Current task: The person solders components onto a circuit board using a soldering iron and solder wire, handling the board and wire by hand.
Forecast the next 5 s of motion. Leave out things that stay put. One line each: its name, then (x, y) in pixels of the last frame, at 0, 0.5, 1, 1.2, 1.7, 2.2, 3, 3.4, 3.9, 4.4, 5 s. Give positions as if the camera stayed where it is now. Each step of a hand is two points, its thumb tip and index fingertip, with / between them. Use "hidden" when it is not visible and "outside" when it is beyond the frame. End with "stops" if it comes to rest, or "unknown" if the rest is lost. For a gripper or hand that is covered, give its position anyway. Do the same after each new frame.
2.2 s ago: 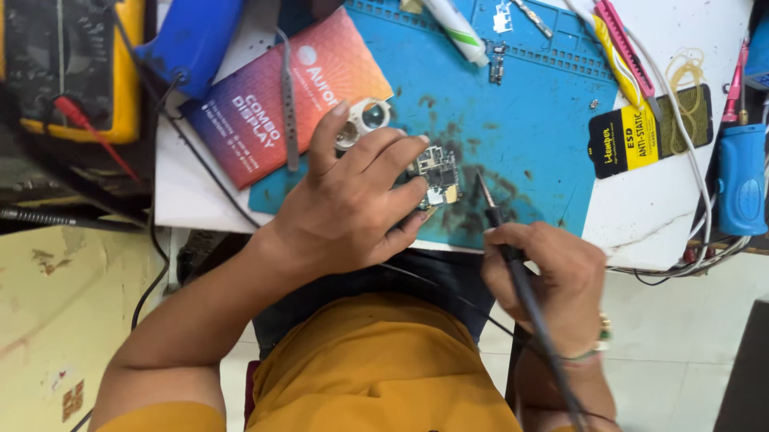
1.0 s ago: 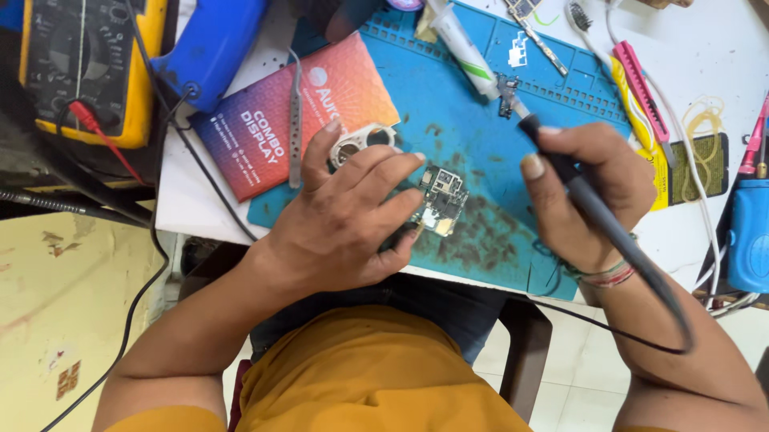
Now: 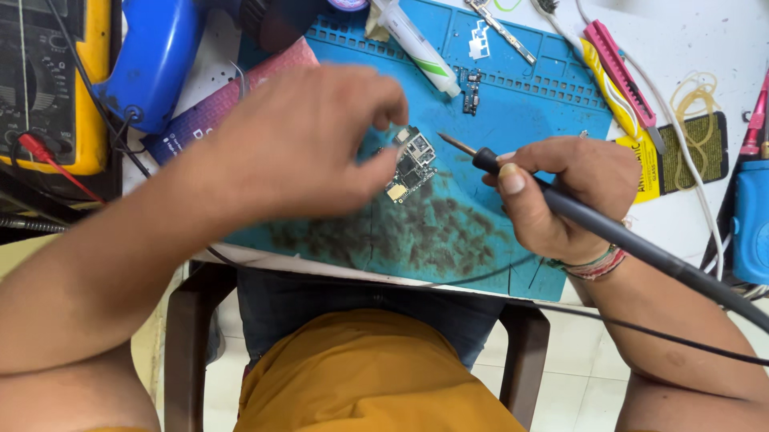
black soldering iron: (567, 206) (527, 215) (543, 210) (545, 205) (551, 201) (550, 200) (542, 200) stops
small phone circuit board: (406, 166) (410, 149) (415, 142) (418, 143) (418, 146) (422, 143) (429, 143) stops
left hand: (389, 156)/(387, 124) (370, 143)/(395, 116) (389, 167)/(389, 145) (393, 171)/(397, 133) (395, 181)/(396, 116) (394, 175)/(379, 153) (394, 161)/(380, 158) stops
right hand: (507, 162)/(522, 164) (477, 192)/(486, 172) (480, 180)/(489, 167) (484, 175)/(493, 167) (493, 176)/(502, 167) (489, 178)/(501, 164) (481, 182)/(493, 168) stops

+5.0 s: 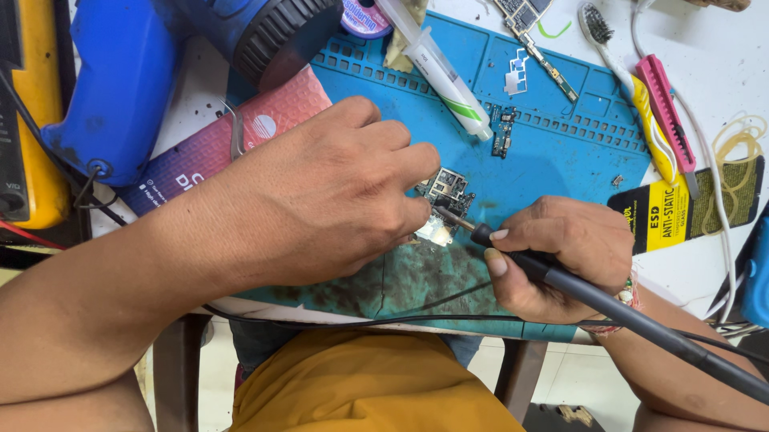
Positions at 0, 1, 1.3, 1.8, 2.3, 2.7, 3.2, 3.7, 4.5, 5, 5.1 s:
black soldering iron: (562, 280) (560, 279) (561, 279) (562, 278) (560, 278) (560, 277) (561, 277) (562, 277) (579, 273) (518, 262) (520, 262)
small phone circuit board: (440, 206) (439, 206) (439, 206) (440, 206) (440, 206) (439, 207) (440, 207) (439, 207) (436, 212) (439, 225) (446, 226)
left hand: (400, 228)/(382, 223) (398, 226)/(381, 223) (396, 227)/(382, 223) (398, 226)/(383, 221) (402, 230)/(383, 221) (404, 229)/(385, 222) (403, 228)/(385, 222) (402, 228)/(384, 222) (402, 246)/(404, 201) (393, 246)/(385, 189) (392, 232)/(383, 180)
right hand: (495, 243)/(509, 234) (495, 241)/(509, 232) (494, 241)/(508, 232) (493, 240)/(510, 232) (494, 240)/(509, 231) (492, 239)/(509, 230) (493, 239)/(510, 231) (493, 238)/(509, 228) (516, 230)/(531, 214) (476, 232)/(489, 198) (474, 237)/(491, 200)

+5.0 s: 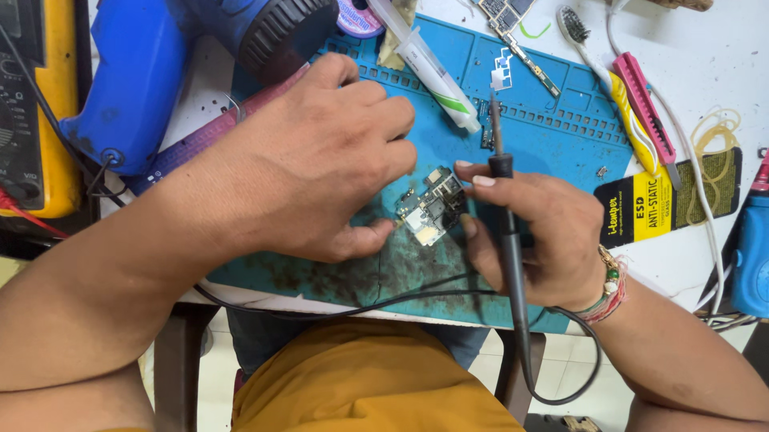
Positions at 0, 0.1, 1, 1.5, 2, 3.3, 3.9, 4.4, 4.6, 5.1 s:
black soldering iron: (509, 240) (511, 240) (493, 236) (576, 231) (592, 235) (552, 253) stops
small phone circuit board: (433, 206) (439, 207) (432, 194) (431, 192) (415, 193) stops
left hand: (389, 229)/(380, 172) (388, 215)/(377, 163) (398, 232)/(394, 184) (415, 241)/(405, 192) (394, 233)/(400, 177) (408, 216)/(373, 205) (404, 216)/(373, 206) (403, 217)/(372, 208) (405, 220)/(376, 209) (409, 220)/(376, 208)
right hand: (468, 215)/(479, 176) (467, 220)/(480, 178) (451, 237)/(477, 183) (533, 195)/(530, 156) (545, 191)/(545, 195) (488, 215)/(500, 216) stops

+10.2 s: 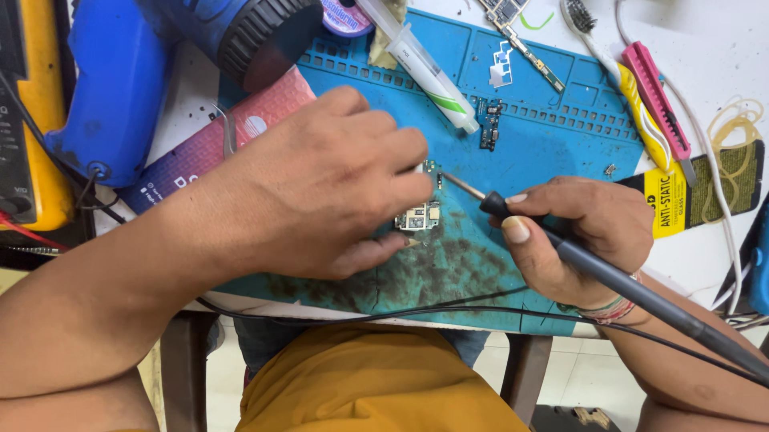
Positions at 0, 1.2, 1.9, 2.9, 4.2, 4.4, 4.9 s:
black soldering iron: (574, 253) (553, 276) stops
left hand: (397, 247)/(392, 201) (403, 239)/(374, 216) stops
right hand: (506, 214)/(522, 199) (485, 240)/(501, 230) stops

